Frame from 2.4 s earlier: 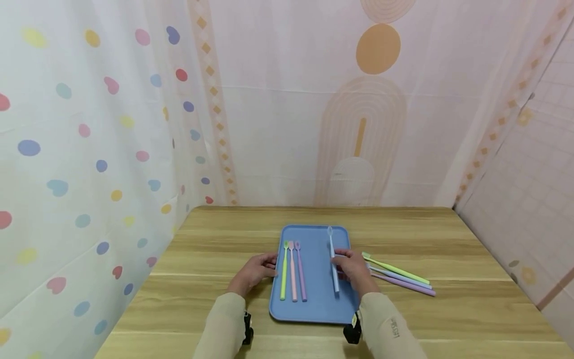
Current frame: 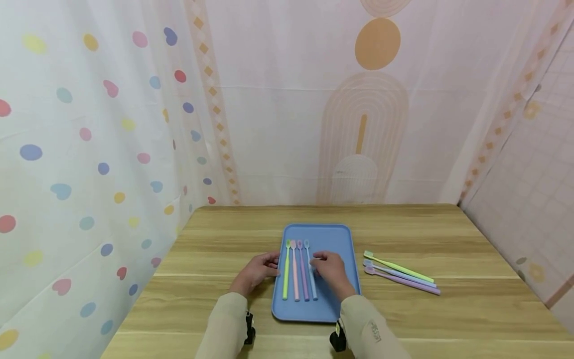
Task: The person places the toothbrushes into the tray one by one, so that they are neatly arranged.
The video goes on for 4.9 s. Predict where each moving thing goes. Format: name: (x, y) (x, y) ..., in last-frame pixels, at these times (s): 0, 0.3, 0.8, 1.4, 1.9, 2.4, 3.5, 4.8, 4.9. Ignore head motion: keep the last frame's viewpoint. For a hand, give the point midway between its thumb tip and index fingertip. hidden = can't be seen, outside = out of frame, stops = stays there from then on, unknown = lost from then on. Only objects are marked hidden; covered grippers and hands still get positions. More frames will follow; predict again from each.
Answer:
lime green toothbrush: (399, 267) (399, 267) (399, 267) (399, 267) (399, 267) (398, 267) (397, 265) (391, 243) (388, 242)
right hand: (299, 257) (303, 251) (348, 243) (381, 247) (385, 255) (377, 260) (377, 261) (373, 237) (371, 236)

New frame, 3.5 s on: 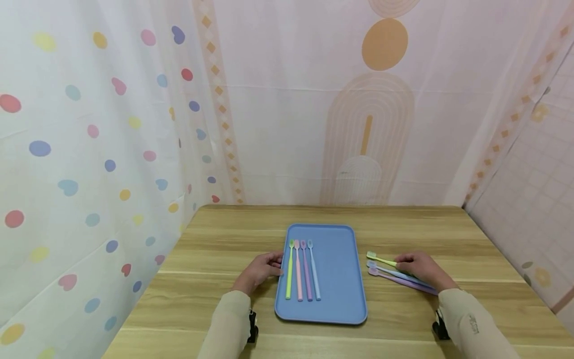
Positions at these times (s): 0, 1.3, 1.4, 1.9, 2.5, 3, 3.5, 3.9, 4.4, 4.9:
lime green toothbrush: (401, 266) (395, 244) (393, 244) (379, 245) (352, 252) (339, 259) (330, 265) (325, 266) stops
right hand: (381, 262) (377, 238) (375, 237) (362, 238) (336, 245) (323, 252) (314, 259) (310, 259) stops

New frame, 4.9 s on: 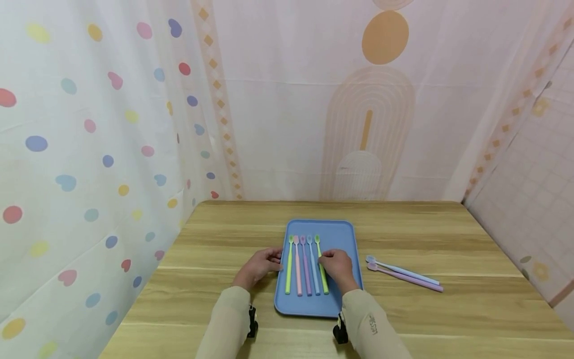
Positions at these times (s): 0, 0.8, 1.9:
right hand: (306, 256) (308, 251) (332, 237)

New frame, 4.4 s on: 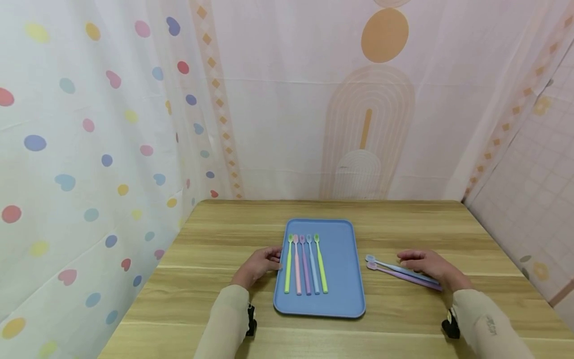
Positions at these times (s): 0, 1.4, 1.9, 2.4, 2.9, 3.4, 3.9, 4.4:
light blue toothbrush: (403, 270) (401, 269) (401, 264) (406, 257) (408, 251) (396, 247) (380, 246) (365, 249)
right hand: (385, 258) (380, 263) (384, 259) (388, 251) (389, 244) (378, 241) (365, 240) (350, 241)

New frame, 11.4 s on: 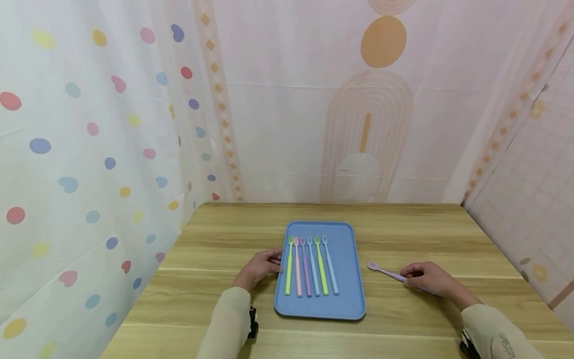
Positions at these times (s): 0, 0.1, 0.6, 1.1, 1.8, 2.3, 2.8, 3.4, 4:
purple toothbrush: (405, 280) (405, 280) (405, 280) (405, 279) (400, 266) (396, 256) (381, 252) (360, 251) (346, 254)
right hand: (387, 278) (387, 278) (387, 279) (387, 277) (382, 266) (380, 254) (365, 249) (345, 249) (331, 251)

